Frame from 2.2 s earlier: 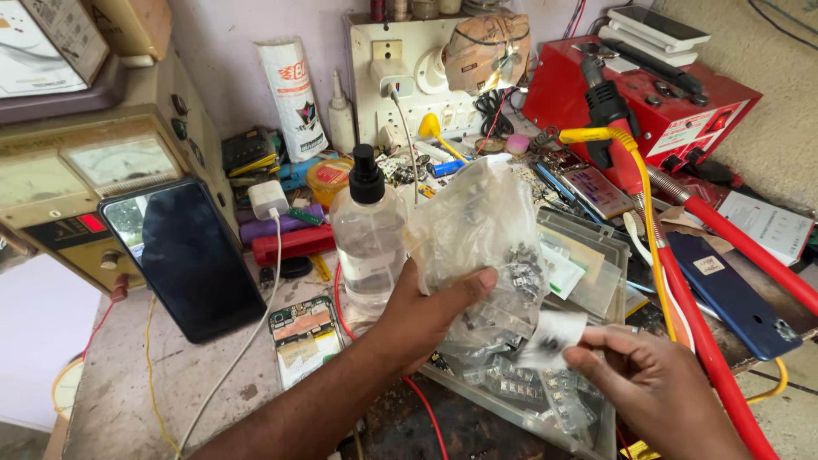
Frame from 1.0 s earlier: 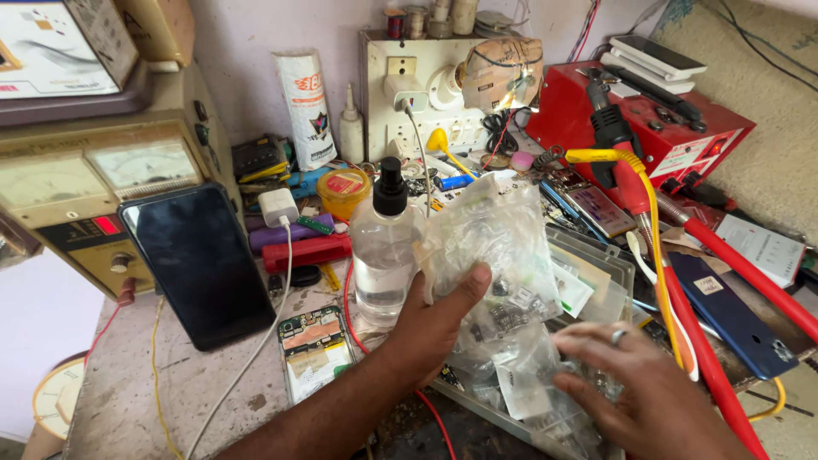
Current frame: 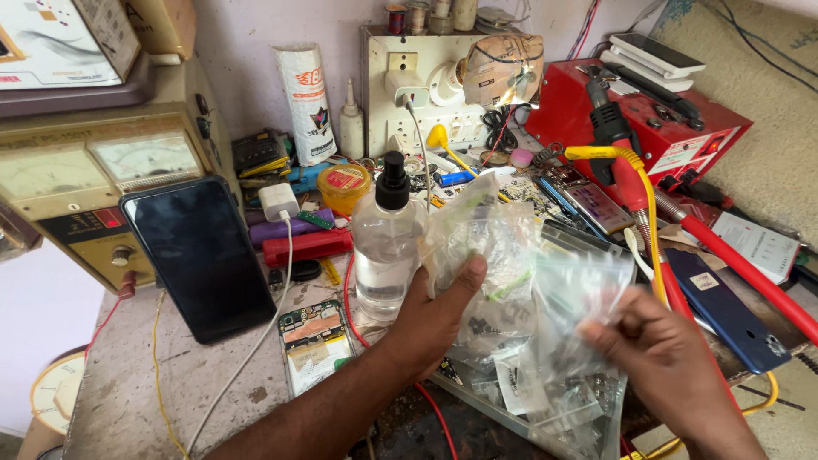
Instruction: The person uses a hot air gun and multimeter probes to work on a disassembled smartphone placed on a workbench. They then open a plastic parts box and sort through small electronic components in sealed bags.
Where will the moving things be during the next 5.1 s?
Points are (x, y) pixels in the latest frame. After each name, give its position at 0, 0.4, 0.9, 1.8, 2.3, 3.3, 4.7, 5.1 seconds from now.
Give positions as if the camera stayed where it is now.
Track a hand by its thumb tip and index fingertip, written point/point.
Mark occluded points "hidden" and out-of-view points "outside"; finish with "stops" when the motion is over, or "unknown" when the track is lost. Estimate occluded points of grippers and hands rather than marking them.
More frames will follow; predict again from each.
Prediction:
bunch of clear component bags: (479, 249) (482, 250) (464, 203) (479, 236) (472, 209) (496, 260) (496, 274) (477, 245)
clear zip bag of small parts: (578, 307) (601, 310) (553, 373) (562, 397) hidden hidden hidden hidden
clear zip bag of dark chips: (498, 275) (501, 276) (516, 249) (585, 327) (553, 376) (554, 385) hidden hidden
long clear zip bag: hidden hidden hidden (497, 201) (498, 176) (526, 232) (577, 287) (585, 281)
green-edged connector card packet: hidden hidden hidden (524, 246) (514, 211) (531, 261) (533, 289) (526, 249)
clear zip bag of metal ports: hidden hidden hidden (539, 303) (548, 288) (550, 324) (536, 352) (537, 315)
left hand: (476, 263)/(469, 250) (480, 264)/(465, 241) (480, 237)/(480, 216) (484, 252)/(452, 247) (479, 227)/(485, 199) (520, 300)/(508, 267) (518, 313)/(501, 278) (514, 278)/(508, 247)
right hand: (584, 325)/(587, 300) (604, 314)/(594, 302) (559, 354)/(573, 341) (598, 328)/(602, 290) (559, 333)/(561, 311) (548, 268)/(555, 238) (562, 276)/(572, 265) (615, 268)/(596, 252)

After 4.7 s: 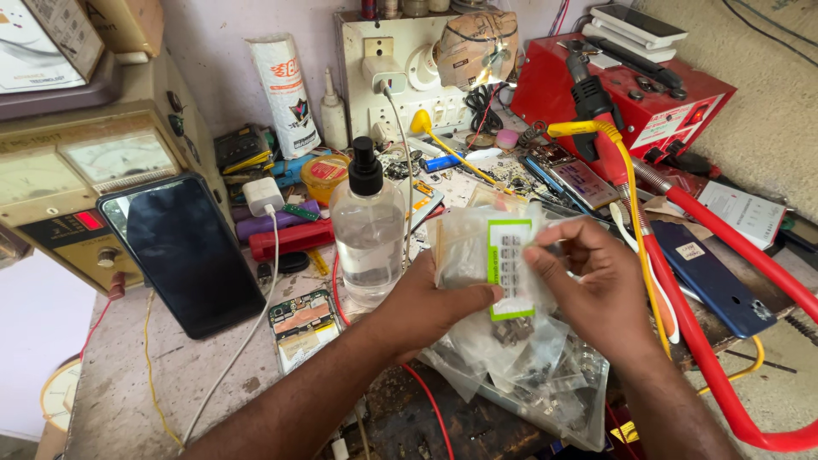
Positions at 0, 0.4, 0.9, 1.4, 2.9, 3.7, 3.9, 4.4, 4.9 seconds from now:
bunch of clear component bags: (473, 256) (450, 227) (422, 191) (420, 196) (467, 241) (462, 222) (478, 239) (459, 229) (445, 190)
long clear zip bag: (547, 262) (558, 256) (518, 352) (518, 377) (524, 402) stops
green-edged connector card packet: (510, 268) (491, 230) (469, 200) (471, 203) (523, 352) stops
clear zip bag of metal ports: (514, 330) (510, 292) (495, 263) (496, 267) (532, 260) (531, 337) hidden hidden hidden
small clear zip bag: hidden hidden hidden hidden hidden (528, 262) (531, 260) (601, 221) (564, 326)
small bag of black components: hidden hidden hidden hidden hidden hidden hidden (538, 340) (527, 323)
left hand: (494, 292)/(479, 259) (487, 257)/(482, 228) (465, 228)/(461, 203) (469, 231)/(458, 202) (496, 290)/(496, 250) (490, 274)/(488, 234) (498, 292)/(498, 240) (486, 278)/(485, 236) (479, 242)/(476, 209)
right hand: (537, 253)/(546, 241) (591, 242)/(573, 228) (531, 292)/(521, 272) (515, 341)/(510, 323) (581, 261)/(581, 244) (573, 270)/(563, 251) (543, 259)/(540, 246) (621, 234)/(604, 231) (554, 320)/(564, 275)

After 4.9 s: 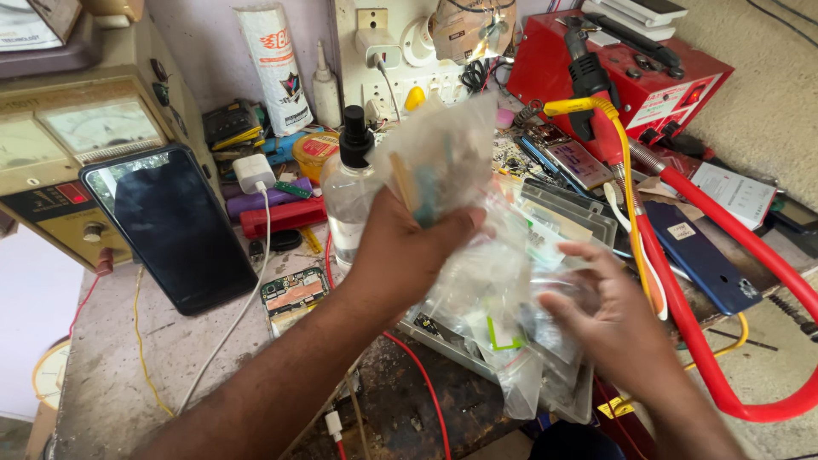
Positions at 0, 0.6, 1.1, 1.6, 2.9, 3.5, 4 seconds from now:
bunch of clear component bags: (438, 160) (417, 146) (444, 192) (446, 208) (445, 204) (432, 194) (428, 191)
small bag of black components: (520, 297) (508, 278) (509, 296) (561, 235) (523, 277) (556, 250) (543, 239)
left hand: (473, 214)/(471, 180) (460, 200)/(456, 159) (470, 236)/(471, 213) (470, 249)/(473, 230) (469, 249)/(458, 228) (464, 234)/(455, 204) (464, 231)/(463, 203)
right hand: (548, 295)/(559, 250) (549, 222)/(552, 212) (519, 260)/(512, 239) (568, 263)/(581, 225) (563, 310)/(575, 300) (574, 273)/(575, 242) (587, 269)/(572, 240)

